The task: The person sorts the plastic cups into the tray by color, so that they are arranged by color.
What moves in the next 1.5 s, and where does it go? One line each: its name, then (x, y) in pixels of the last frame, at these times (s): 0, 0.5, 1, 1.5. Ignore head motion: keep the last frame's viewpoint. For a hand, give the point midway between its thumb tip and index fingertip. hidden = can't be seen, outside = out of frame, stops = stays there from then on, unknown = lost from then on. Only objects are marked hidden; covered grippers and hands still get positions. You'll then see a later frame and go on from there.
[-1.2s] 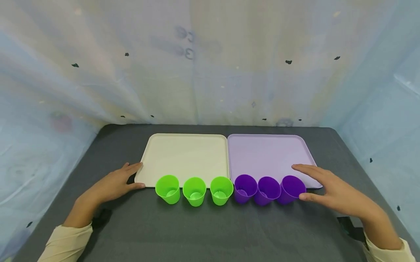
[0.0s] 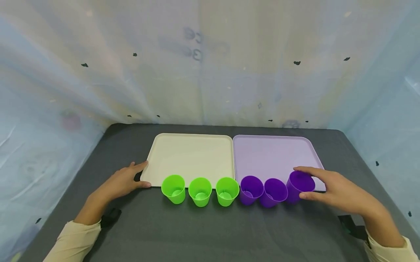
purple plastic cup: (300, 186) (293, 175) (287, 171) (287, 171)
right hand: (295, 182) (287, 174) (281, 170) (282, 171)

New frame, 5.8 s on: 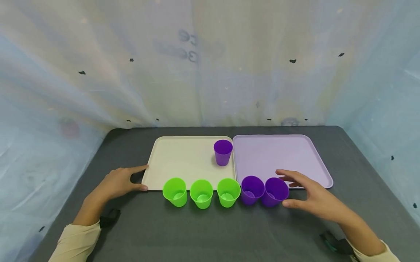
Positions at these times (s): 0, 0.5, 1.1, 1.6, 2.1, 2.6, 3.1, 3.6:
purple plastic cup: (275, 191) (275, 191) (275, 191) (277, 191) (282, 188) (283, 187) (282, 189) (276, 178)
right hand: (277, 188) (275, 189) (272, 190) (272, 190) (277, 186) (279, 185) (279, 187) (272, 177)

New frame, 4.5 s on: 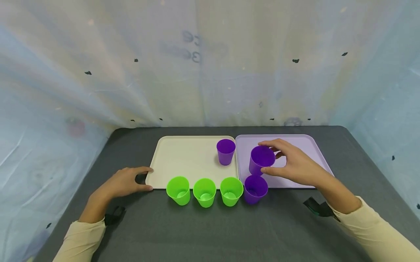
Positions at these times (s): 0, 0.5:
purple plastic cup: (262, 160) (242, 155)
right hand: (258, 158) (237, 154)

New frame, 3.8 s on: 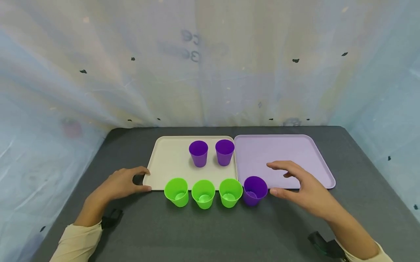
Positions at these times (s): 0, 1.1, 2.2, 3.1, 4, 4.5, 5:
purple plastic cup: (255, 191) (254, 190) (265, 182) (262, 179) (244, 167) (230, 164) (221, 162)
right hand: (266, 178) (251, 188) (261, 179) (257, 176) (238, 167) (225, 163) (215, 161)

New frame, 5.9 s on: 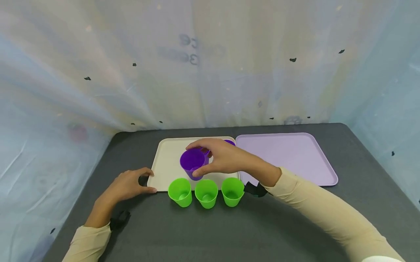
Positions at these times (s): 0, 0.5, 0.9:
purple plastic cup: (193, 163) (182, 164) (175, 155)
right hand: (188, 164) (176, 164) (169, 154)

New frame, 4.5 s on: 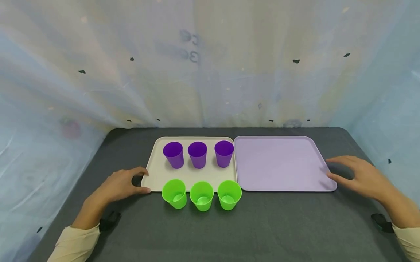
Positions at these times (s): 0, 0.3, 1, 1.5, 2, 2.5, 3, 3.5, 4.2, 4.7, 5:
green plastic cup: (175, 194) (175, 194) (175, 194) (175, 194) (175, 194) (175, 194) (175, 193) (173, 192) (172, 186) (180, 171) (190, 162)
left hand: (146, 185) (147, 185) (147, 185) (146, 183) (157, 179) (166, 189) (173, 192) (173, 192) (173, 186) (181, 171) (190, 164)
right hand: (325, 171) (325, 175) (324, 181) stops

